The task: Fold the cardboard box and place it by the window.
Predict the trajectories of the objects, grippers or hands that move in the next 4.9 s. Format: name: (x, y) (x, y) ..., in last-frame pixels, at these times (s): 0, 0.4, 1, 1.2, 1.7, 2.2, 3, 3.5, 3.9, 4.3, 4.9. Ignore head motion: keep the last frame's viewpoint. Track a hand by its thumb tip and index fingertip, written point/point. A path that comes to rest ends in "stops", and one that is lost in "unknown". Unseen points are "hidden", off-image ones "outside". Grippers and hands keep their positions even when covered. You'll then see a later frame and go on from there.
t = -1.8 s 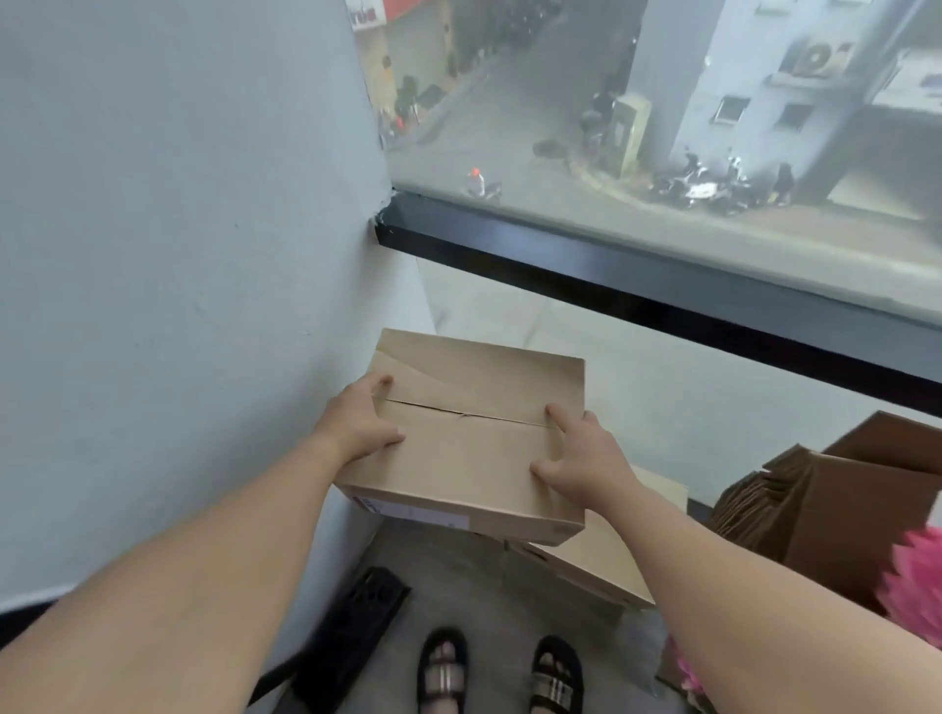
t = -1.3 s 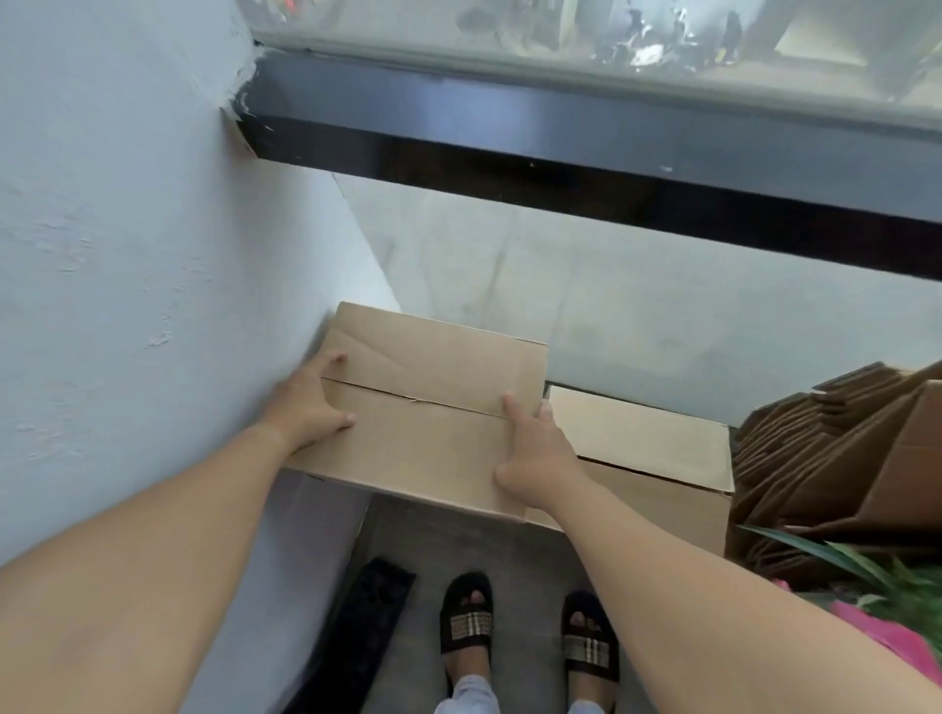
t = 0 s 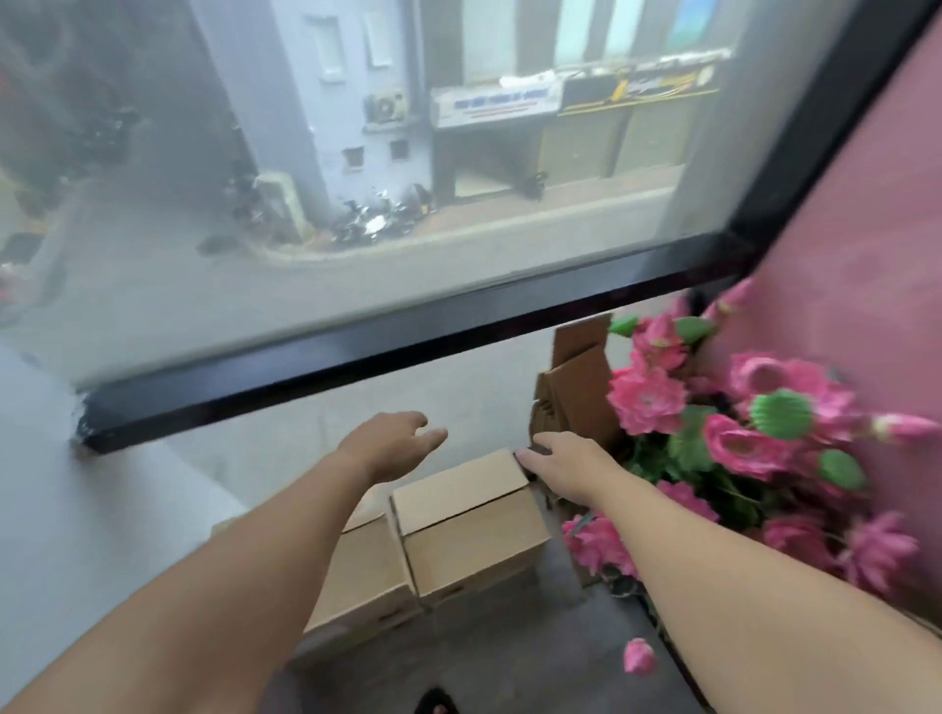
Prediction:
left hand: (451, 426)/(431, 425) (779, 479)/(729, 473) outside outside unknown
right hand: (529, 447)/(545, 433) (899, 550)/(879, 564) outside unknown

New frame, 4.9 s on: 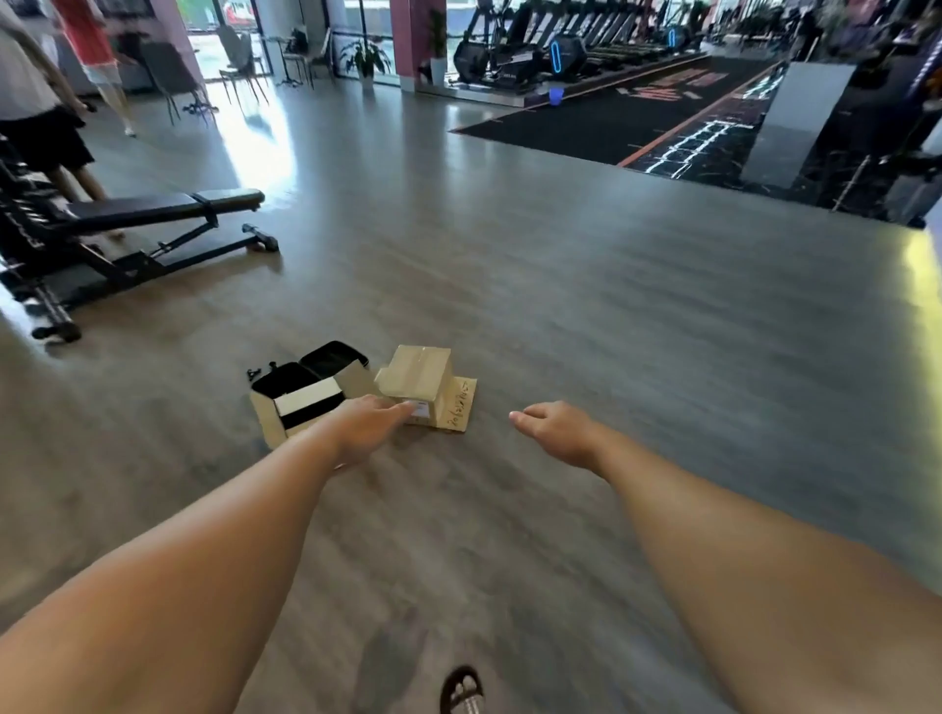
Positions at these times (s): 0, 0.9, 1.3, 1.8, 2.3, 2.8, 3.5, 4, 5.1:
cardboard box with handwritten numbers: (417, 384) (417, 384) (417, 384) (417, 384) (419, 383) (417, 379) (410, 348) (416, 353) (422, 360)
left hand: (415, 401)/(399, 408) (447, 253)/(436, 270) (413, 263)/(407, 282) (420, 314)/(421, 329) (416, 387)/(416, 395) (413, 384)/(405, 391) (409, 362)/(411, 365) (410, 353)/(407, 365) (431, 369)/(421, 370)
right hand: (506, 414)/(514, 427) (490, 248)/(494, 263) (452, 251)/(455, 260) (439, 299)/(438, 304) (435, 351)/(432, 350) (430, 353)/(431, 349) (437, 338)/(440, 327) (444, 321)/(439, 332) (458, 340)/(455, 343)

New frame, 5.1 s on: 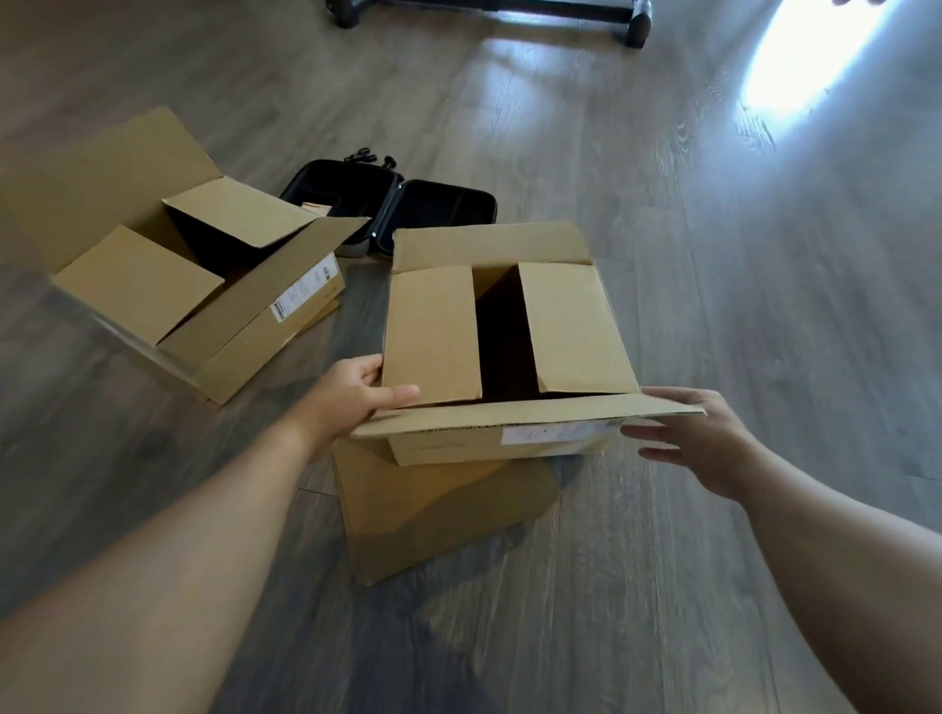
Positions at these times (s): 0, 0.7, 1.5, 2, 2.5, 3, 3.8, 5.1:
cardboard box with handwritten numbers: (503, 353) (502, 366) (473, 366) (475, 360) (524, 352) (530, 349) (664, 365) (673, 371)
flat cardboard sheets: (442, 501) (442, 501) (442, 501) (442, 501) (442, 501) (442, 501) (442, 501) (459, 450)
left hand: (417, 397)/(414, 370) (486, 402)/(505, 375) (367, 367)/(352, 333) (427, 389)/(406, 384) (451, 379)/(418, 377) (428, 366)/(399, 356) (577, 403)/(550, 358) (405, 481)/(393, 486)
right hand: (641, 408)/(624, 404) (521, 394)/(527, 352) (474, 409)/(467, 394) (537, 372)/(533, 378) (665, 399)/(651, 386) (622, 390)/(620, 389) (773, 423)/(784, 401) (550, 474)/(552, 467)

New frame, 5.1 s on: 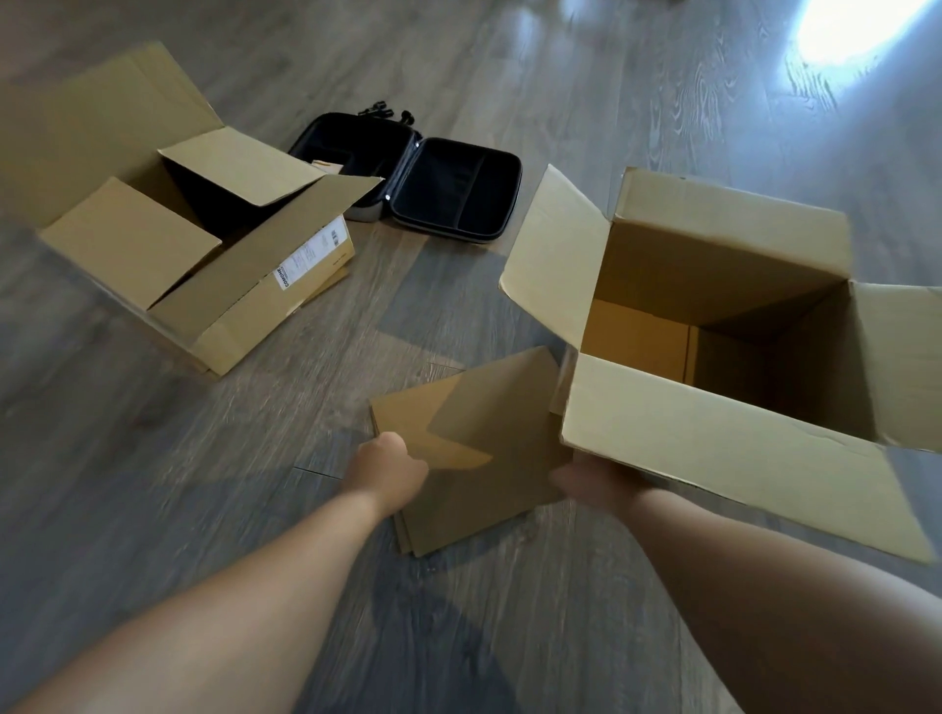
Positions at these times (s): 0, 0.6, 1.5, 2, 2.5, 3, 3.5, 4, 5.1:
cardboard box with handwritten numbers: (721, 361) (721, 361) (721, 361) (721, 361) (721, 361) (721, 361) (721, 361) (558, 343) (552, 348)
flat cardboard sheets: (471, 446) (393, 458) (317, 366) (350, 269) (692, 275) (763, 325) (547, 358) stops
left hand: (412, 467)/(399, 472) (313, 498)/(307, 493) (235, 376)/(216, 369) (262, 289)/(226, 283) (589, 298)/(551, 252) (632, 350)/(610, 334) (556, 360)/(555, 343) (425, 366)/(435, 337) (458, 325)/(469, 288)
right hand: (569, 468)/(571, 459) (471, 469)/(488, 444) (430, 366)/(450, 363) (480, 297)/(495, 281) (754, 339)/(759, 321) (786, 396)/(799, 390) (748, 393)/(765, 386) (649, 378)/(654, 360) (652, 333)/(670, 278)

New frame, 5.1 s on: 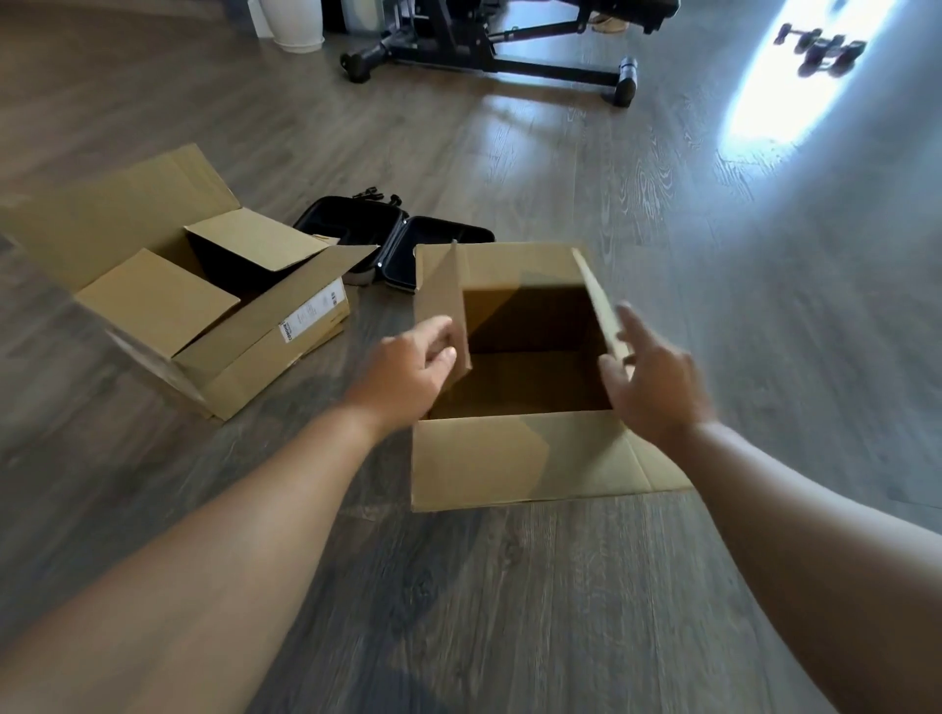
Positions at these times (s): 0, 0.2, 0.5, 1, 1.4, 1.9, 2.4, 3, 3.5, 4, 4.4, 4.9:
cardboard box with handwritten numbers: (523, 368) (522, 368) (526, 370) (523, 367) (513, 371) (510, 397) (525, 407) (527, 416) (483, 391) outside hidden hidden
left hand: (447, 359)/(456, 330) (403, 415)/(446, 383) (407, 429)/(440, 388) (421, 385)/(427, 401) (414, 380)/(396, 351) (414, 414)/(406, 385) (429, 411)/(420, 391) (435, 403)/(436, 349) (399, 375)/(392, 333) (8, 111)/outside unknown
right hand: (603, 363)/(614, 320) (630, 400)/(606, 381) (671, 421)/(620, 397) (629, 393)/(625, 384) (609, 394)/(607, 373) (590, 373)/(607, 353) (603, 349)/(618, 332) (607, 419)/(624, 385) (550, 385)/(570, 356) (361, 101)/(383, 66) unknown

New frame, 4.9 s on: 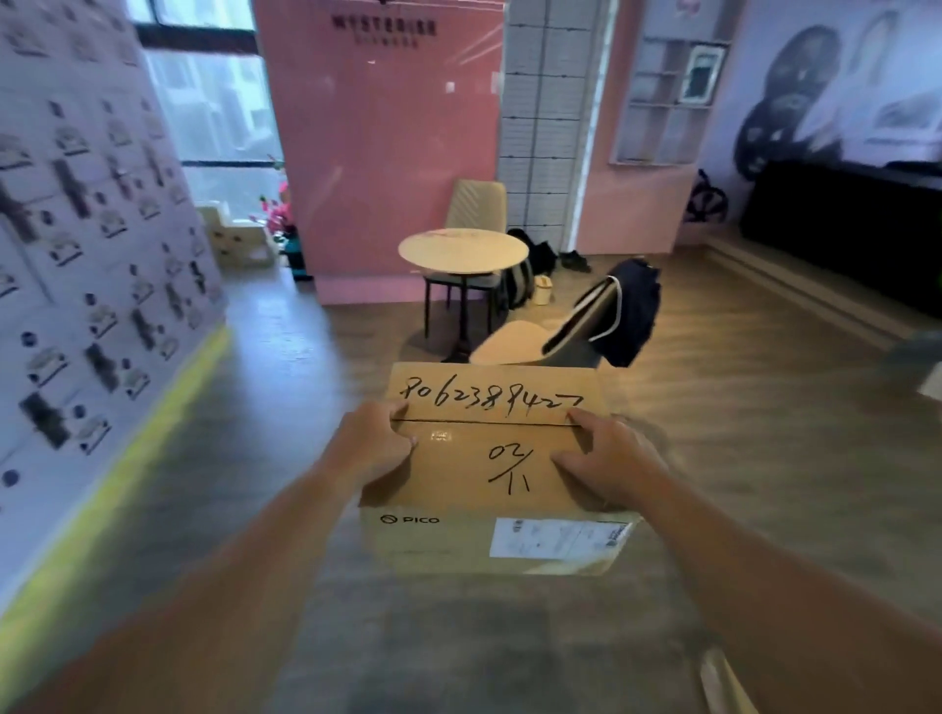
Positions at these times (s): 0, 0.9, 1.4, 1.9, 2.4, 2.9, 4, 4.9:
cardboard box with handwritten numbers: (497, 456) (309, 274) (277, 223) (264, 196) (243, 173) (238, 166) (233, 161) (245, 199)
left hand: (416, 433)/(408, 395) (256, 266)/(251, 255) (239, 220)/(239, 218) (235, 190)/(232, 186) (219, 170)/(216, 166) (215, 162)/(214, 161) (216, 161)/(214, 158) (232, 203)/(233, 203)
right hand: (551, 449)/(569, 407) (329, 259)/(337, 246) (295, 218)/(303, 211) (278, 189)/(284, 186) (256, 171)/(262, 168) (247, 161)/(251, 160) (243, 163)/(246, 163) (257, 205)/(262, 202)

